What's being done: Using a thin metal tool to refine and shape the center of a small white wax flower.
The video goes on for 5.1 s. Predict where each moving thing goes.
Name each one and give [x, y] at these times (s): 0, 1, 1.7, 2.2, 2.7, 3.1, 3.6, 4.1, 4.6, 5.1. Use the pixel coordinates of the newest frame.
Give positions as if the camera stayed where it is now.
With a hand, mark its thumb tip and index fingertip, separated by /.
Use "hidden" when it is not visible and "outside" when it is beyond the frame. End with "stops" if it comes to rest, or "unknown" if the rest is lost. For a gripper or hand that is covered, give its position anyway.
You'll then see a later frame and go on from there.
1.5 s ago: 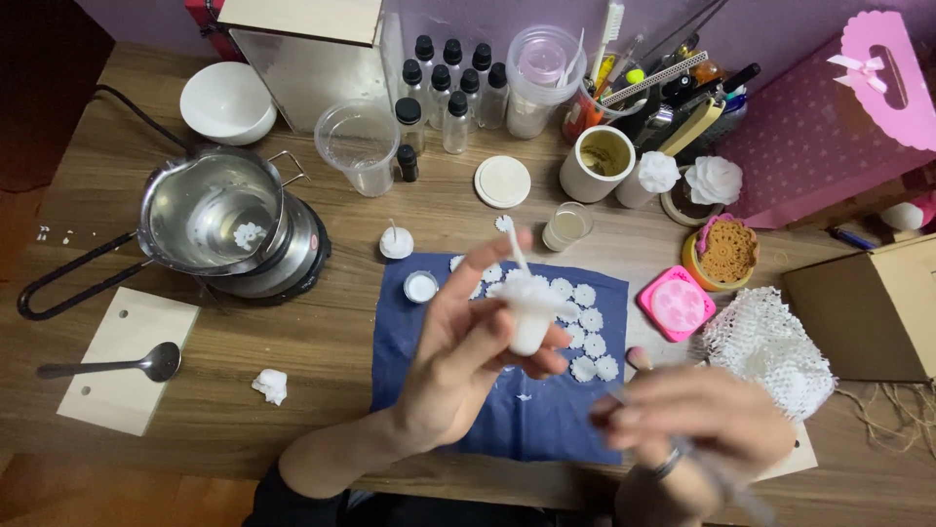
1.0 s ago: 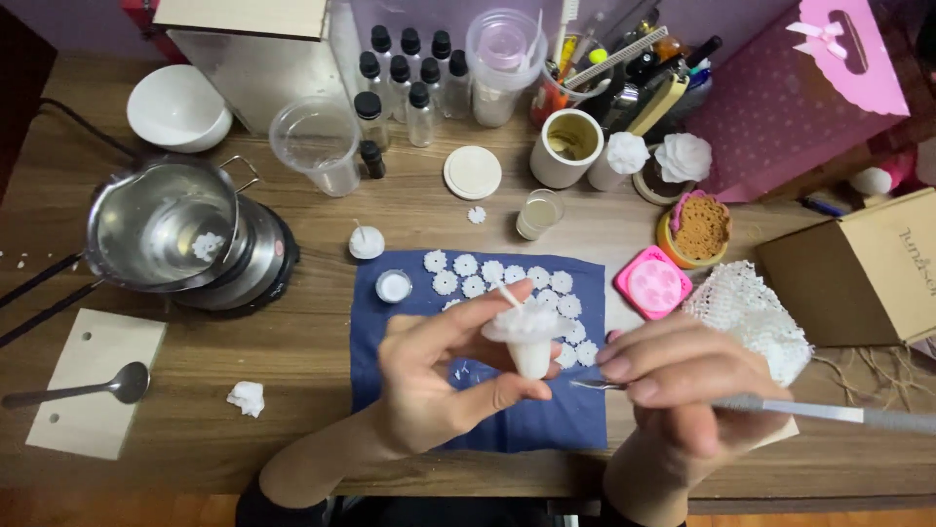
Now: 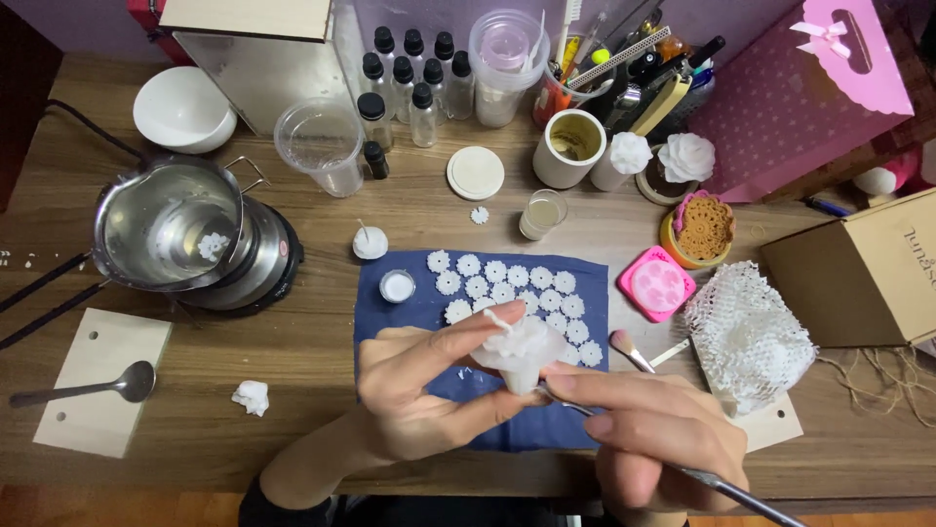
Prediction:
white wax flower candle with wick: [521, 353] [524, 356] [523, 356] [532, 361] [526, 361] [519, 358] [527, 365] [528, 364] [520, 354] [498, 278]
thin metal sculpting tool: [695, 473] [694, 478] [678, 486] [703, 481] [677, 490] [677, 497] [674, 507] [678, 500] [720, 494] [770, 449]
left hand: [542, 389]/[501, 324] [540, 386]/[509, 324] [536, 381]/[503, 325] [553, 395]/[518, 331] [549, 392]/[520, 324] [530, 382]/[501, 333] [551, 405]/[516, 332] [549, 398]/[515, 329] [529, 386]/[513, 317] [526, 380]/[497, 230]
right hand: [634, 486]/[601, 430] [641, 491]/[602, 436] [618, 489]/[587, 434] [644, 486]/[610, 429] [605, 480]/[584, 427] [621, 499]/[575, 450] [607, 492]/[580, 430] [609, 485]/[578, 431] [639, 488]/[586, 451] [614, 419]/[582, 377]

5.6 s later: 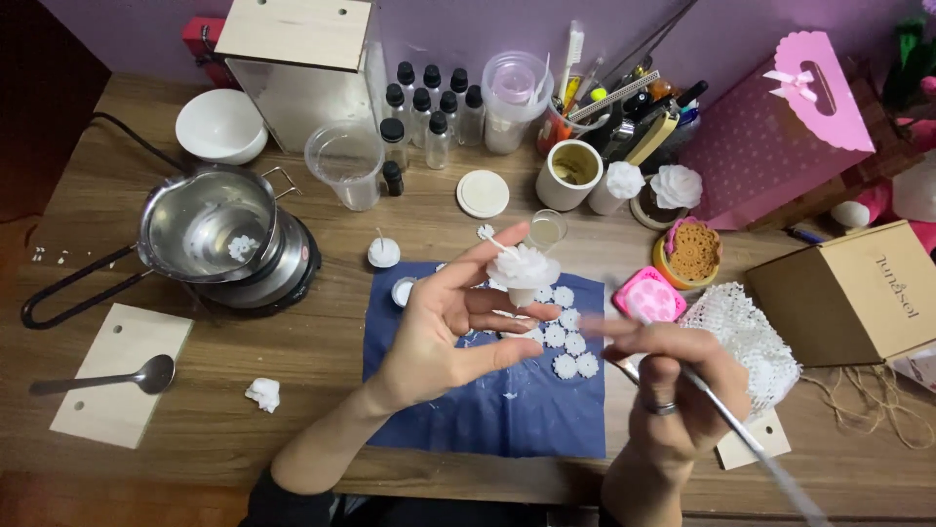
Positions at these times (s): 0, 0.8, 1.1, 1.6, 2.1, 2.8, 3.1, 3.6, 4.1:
white wax flower candle with wick: [522, 272] [520, 272] [527, 276] [505, 271] [478, 288] [480, 284] [485, 294] [489, 297] [493, 300]
thin metal sculpting tool: [724, 414] [627, 383] [572, 366] [599, 383] [537, 347] [510, 343] stops
left hand: [541, 352]/[527, 233] [523, 322]/[524, 228] [513, 322]/[526, 234] [501, 294]/[515, 234] [471, 331]/[499, 230] [481, 317]/[491, 246] [498, 333]/[496, 253] [500, 332]/[503, 262] [504, 335]/[506, 266]
right hand: [665, 364]/[630, 347] [643, 322]/[612, 301] [521, 383]/[518, 336] [600, 355]/[538, 331] [538, 361]/[503, 381] [520, 359]/[475, 346] [527, 368]/[498, 348] [528, 365]/[495, 355] [528, 364]/[506, 370]

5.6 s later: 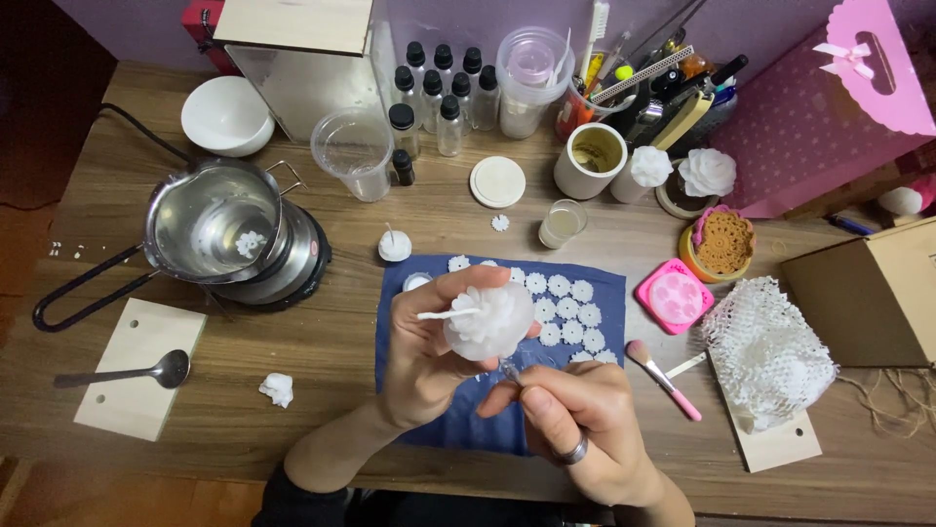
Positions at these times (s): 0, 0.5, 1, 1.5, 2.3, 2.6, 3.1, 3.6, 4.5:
white wax flower candle with wick: [488, 322] [489, 327] [490, 333] [509, 346] [530, 344] [491, 291] [504, 302] [504, 309] [508, 323]
thin metal sculpting tool: [515, 375] [517, 379] [521, 379] [532, 389] [545, 390] [540, 383] [521, 365] [526, 365] [530, 369]
left hand: [500, 366]/[501, 279] [497, 371]/[505, 284] [492, 359]/[504, 289] [515, 361]/[521, 304] [533, 385]/[554, 316] [478, 319]/[502, 232] [496, 337]/[505, 275] [504, 348]/[503, 282] [518, 363]/[515, 312]
right hand: [530, 390]/[487, 413] [532, 393]/[488, 423] [536, 388]/[490, 422] [544, 394]/[496, 429] [568, 407]/[519, 439] [556, 399]/[511, 420] [539, 383]/[496, 400] [540, 382]/[497, 395] [548, 385]/[501, 404]

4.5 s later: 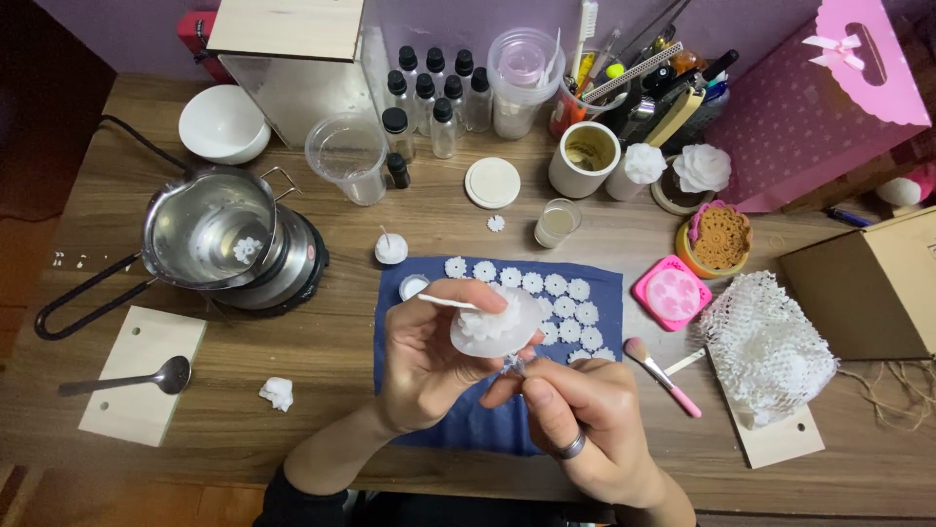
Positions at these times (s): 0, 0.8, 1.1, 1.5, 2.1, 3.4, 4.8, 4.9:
white wax flower candle with wick: [494, 322] [486, 329] [488, 332] [491, 338] [497, 341] [506, 325] [504, 293] [503, 293]
thin metal sculpting tool: [518, 367] [515, 374] [517, 376] [518, 378] [521, 380] [517, 409] [767, 390] [766, 390]
left hand: [504, 361]/[502, 311] [489, 367]/[487, 311] [495, 370]/[488, 316] [492, 371]/[490, 324] [499, 378]/[497, 327] [501, 358]/[510, 308] [493, 316]/[521, 252] [505, 334]/[518, 251]
right hand: [534, 383]/[490, 403] [530, 389]/[489, 403] [531, 390]/[491, 408] [532, 392]/[492, 410] [536, 396]/[493, 408] [532, 418]/[497, 421] [672, 378]/[653, 337] [712, 381]/[653, 347]

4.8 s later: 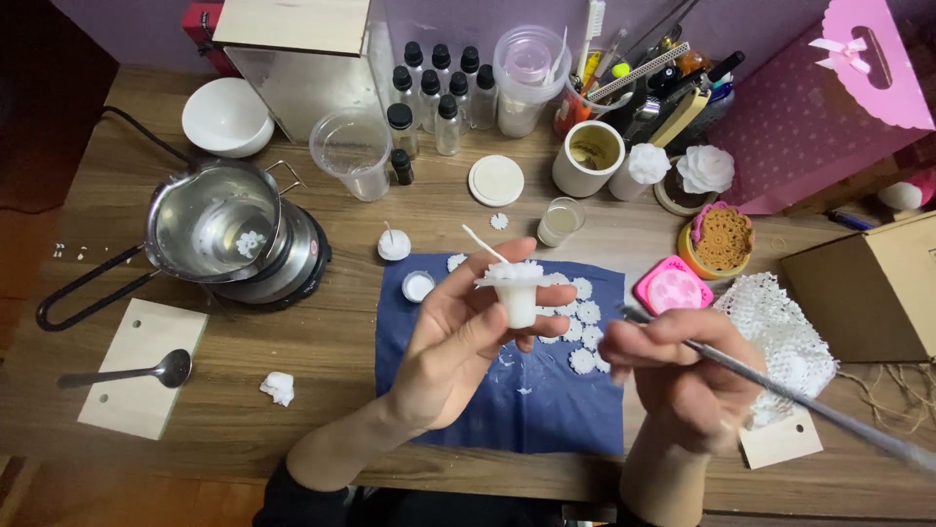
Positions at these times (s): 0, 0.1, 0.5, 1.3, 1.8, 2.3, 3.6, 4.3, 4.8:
white wax flower candle with wick: [513, 288] [513, 288] [533, 305] [546, 333] [555, 344] [548, 337] [552, 349] stops
thin metal sculpting tool: [775, 388] [774, 388] [673, 414] [760, 436] [767, 443] [748, 446] [743, 461] [734, 465] [734, 472]
left hand: [503, 310]/[530, 247] [515, 329]/[527, 246] [540, 344]/[544, 280] [546, 382]/[547, 314] [558, 391]/[568, 329] [546, 378]/[547, 322] [556, 396]/[564, 329] [562, 416]/[572, 344] [559, 404]/[568, 338]
right hand: [679, 376]/[661, 335] [720, 379]/[660, 345] [645, 370]/[635, 352] [664, 426]/[676, 390] [666, 433]/[667, 395] [656, 422]/[658, 432] [656, 435]/[647, 442] [671, 469]/[664, 452] [658, 470]/[656, 438]

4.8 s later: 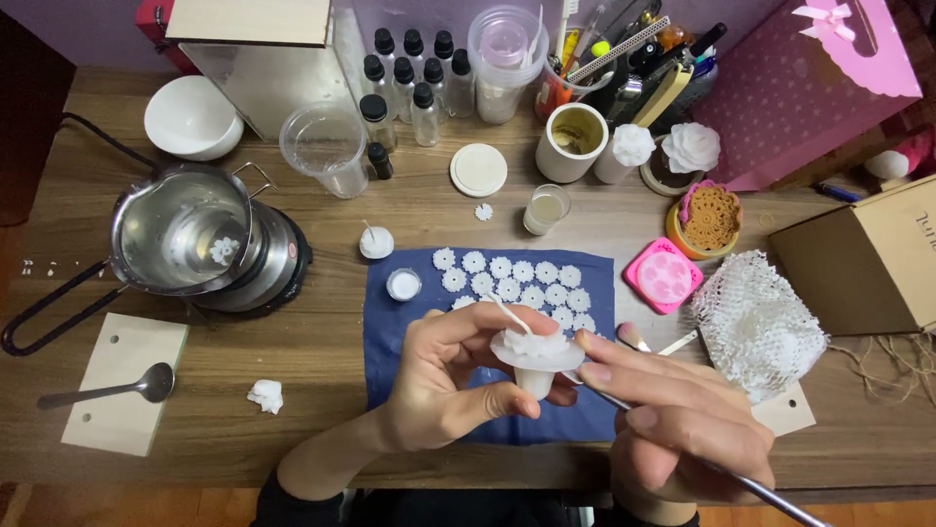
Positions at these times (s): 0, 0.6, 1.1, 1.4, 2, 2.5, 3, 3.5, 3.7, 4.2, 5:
white wax flower candle with wick: [535, 357] [528, 355] [523, 343] [534, 348] stops
thin metal sculpting tool: [724, 471] [716, 480] [722, 474] [746, 455] [720, 470] [714, 467] [721, 466] [720, 472] stops
left hand: [542, 410]/[550, 339] [532, 409]/[534, 336] [524, 390]/[536, 320] [535, 396]/[544, 326] [533, 395]/[541, 328] [528, 390]/[523, 329] [524, 390]/[535, 324] [532, 397]/[538, 328] [532, 390]/[528, 325] [527, 386]/[521, 326] [534, 392]/[525, 336]
right hand: [646, 474]/[645, 437] [636, 478]/[632, 461] [630, 464]/[615, 452] [667, 449]/[643, 435] [632, 448]/[625, 429] [630, 449]/[617, 438] [634, 453]/[623, 443] [630, 448]/[626, 417] [629, 448]/[615, 437] [630, 454]/[611, 432] [633, 454]/[613, 428]

